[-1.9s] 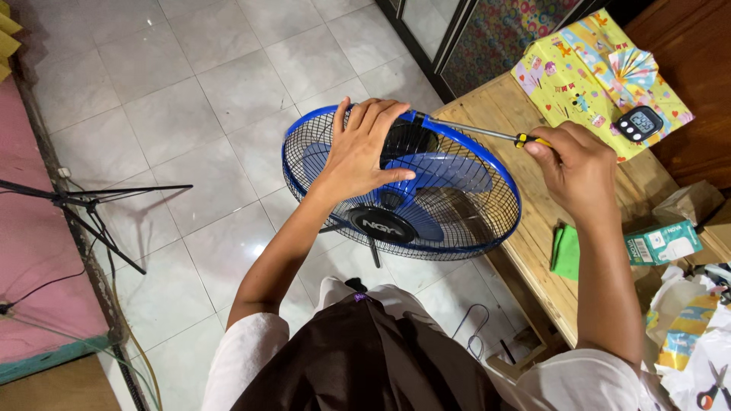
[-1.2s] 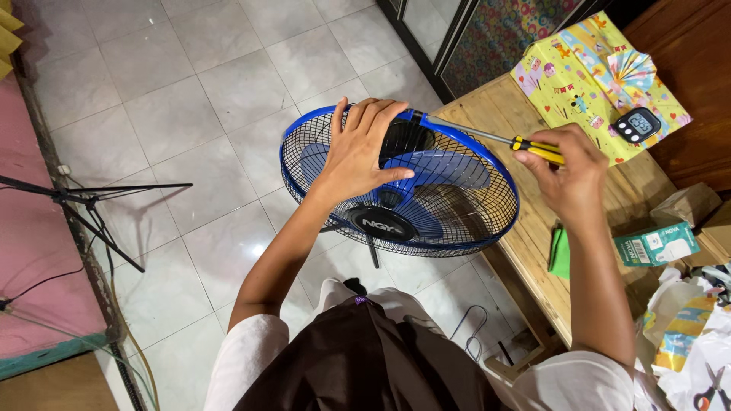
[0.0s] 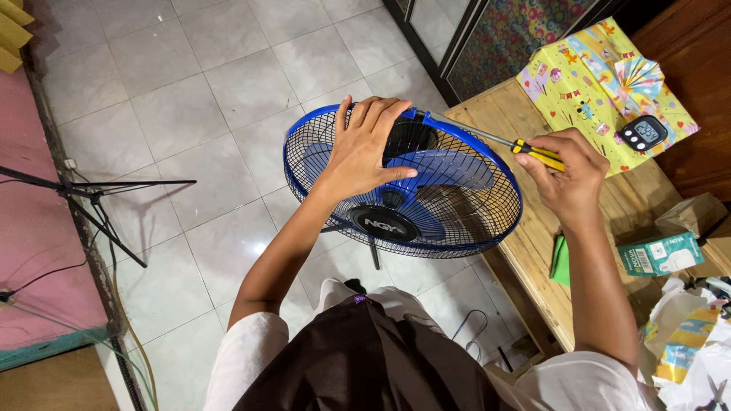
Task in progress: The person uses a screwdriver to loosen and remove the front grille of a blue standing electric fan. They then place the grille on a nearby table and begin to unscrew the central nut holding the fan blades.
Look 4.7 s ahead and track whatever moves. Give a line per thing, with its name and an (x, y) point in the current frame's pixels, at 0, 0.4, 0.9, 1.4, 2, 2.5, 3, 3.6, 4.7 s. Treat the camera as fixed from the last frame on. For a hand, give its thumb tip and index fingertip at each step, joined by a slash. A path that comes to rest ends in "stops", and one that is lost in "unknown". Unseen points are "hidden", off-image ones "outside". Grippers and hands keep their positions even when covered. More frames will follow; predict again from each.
yellow and black screwdriver: (514, 145) (509, 156) (497, 167) (518, 136) (510, 151) (505, 158) (511, 152) (513, 149) (519, 144)
right hand: (515, 155)/(535, 142) (517, 154)/(530, 152) (497, 182)/(513, 178) (533, 127)/(535, 130) (515, 162)/(521, 148) (510, 167)/(514, 155) (515, 161)/(524, 146) (537, 137)/(527, 145) (532, 139)/(539, 141)

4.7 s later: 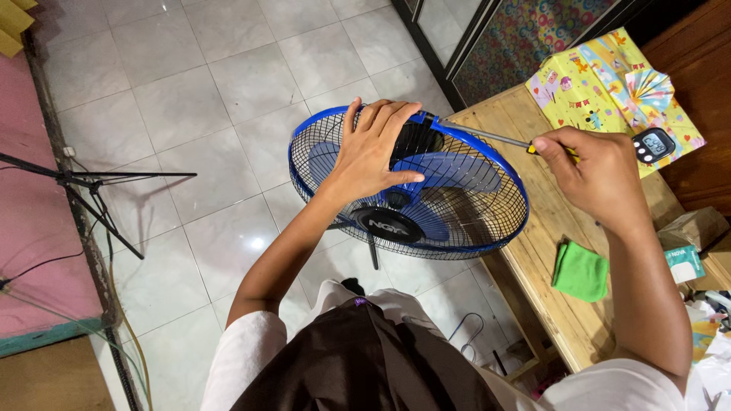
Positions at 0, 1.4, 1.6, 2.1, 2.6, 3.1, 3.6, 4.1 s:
yellow and black screwdriver: (527, 146) (511, 155) (511, 154) (512, 157) (517, 150) (487, 164) (513, 156) (521, 162)
left hand: (427, 185)/(416, 104) (426, 178)/(408, 96) (424, 179)/(406, 102) (425, 180)/(409, 105) (423, 182)/(408, 107) (428, 185)/(413, 104) (423, 179)/(396, 85) (422, 180)/(413, 108)
right hand: (541, 142)/(548, 143) (518, 156)/(526, 148) (518, 164)/(533, 150) (532, 153)/(528, 152) (524, 160)/(540, 152) (506, 155)/(502, 157) (525, 165)/(527, 152) (523, 172)/(539, 161)

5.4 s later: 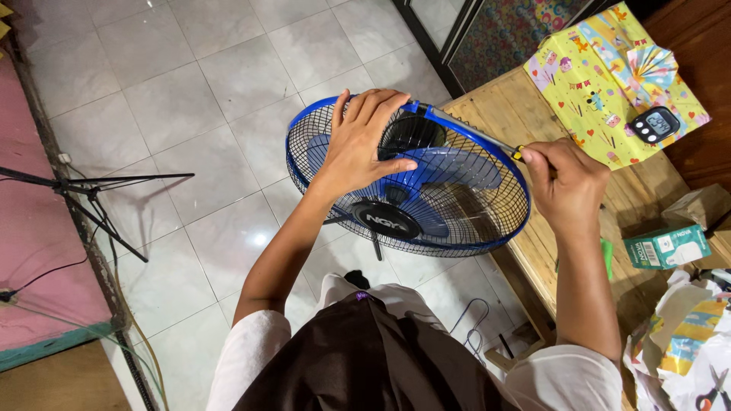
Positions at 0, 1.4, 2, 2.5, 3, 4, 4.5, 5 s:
yellow and black screwdriver: (513, 152) (514, 146) (512, 150) (510, 151) (508, 150) (506, 150) (531, 142) (521, 148)
right hand: (526, 147)/(534, 153) (515, 157)/(532, 142) (523, 145)/(528, 146) (508, 157)/(524, 146) (504, 159)/(522, 148) (505, 158)/(516, 150) (529, 156)/(552, 145) (524, 156)/(539, 151)

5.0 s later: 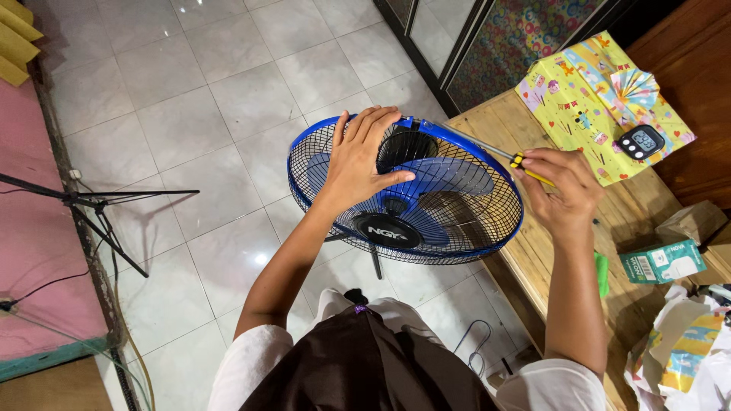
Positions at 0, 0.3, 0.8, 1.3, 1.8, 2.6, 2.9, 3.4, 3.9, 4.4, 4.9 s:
yellow and black screwdriver: (512, 159) (507, 154) (503, 161) (501, 165) (505, 147) (491, 166) (493, 162) (490, 167) (496, 167) (493, 165) (487, 170)
right hand: (515, 167)/(528, 162) (513, 167)/(522, 158) (505, 171)/(513, 167) (507, 172)/(509, 170) (515, 155)/(523, 144) (493, 179)/(511, 165) (488, 171)/(506, 160) (486, 177)/(504, 168) (491, 178)/(510, 165) (495, 171)/(500, 165) (485, 182)/(497, 171)

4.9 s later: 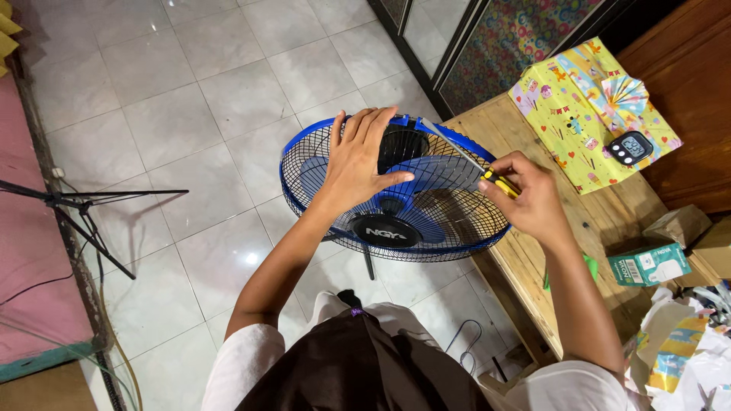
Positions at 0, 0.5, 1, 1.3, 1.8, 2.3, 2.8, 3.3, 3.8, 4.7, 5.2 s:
yellow and black screwdriver: (484, 171) (498, 155) (497, 153) (506, 136) (496, 154) (493, 156) (512, 132) (495, 153) (498, 167) (495, 169) (497, 163)
right hand: (482, 183)/(494, 172) (507, 154)/(509, 158) (497, 164)/(511, 146) (509, 143)/(520, 132) (500, 167)/(512, 151) (502, 161)/(508, 156) (518, 140)/(526, 130) (514, 156)/(508, 146) (500, 177)/(514, 164) (498, 179)/(510, 167) (509, 164)/(511, 157)

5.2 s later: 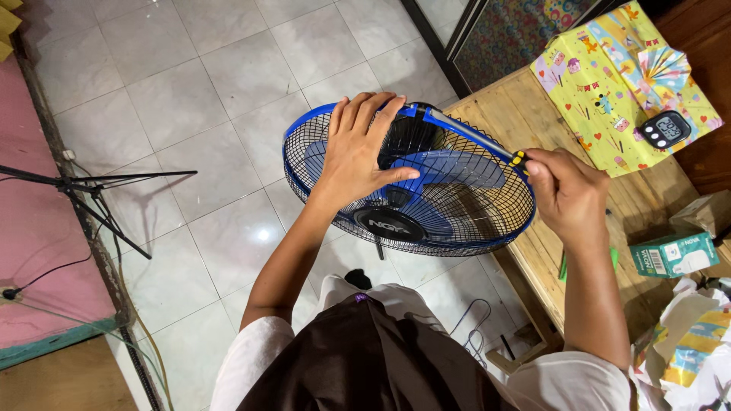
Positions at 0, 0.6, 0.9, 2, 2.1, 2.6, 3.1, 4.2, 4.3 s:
yellow and black screwdriver: (514, 158) (518, 151) (519, 153) (514, 149) (517, 147) (522, 144) (524, 139) (529, 133) (528, 131)
right hand: (528, 159)/(530, 152) (520, 163)/(533, 151) (527, 159)/(531, 148) (516, 160)/(527, 150) (519, 158)/(531, 148) (523, 145)/(537, 143) (536, 128)/(537, 138) (532, 134)/(546, 130) (529, 134)/(539, 123)

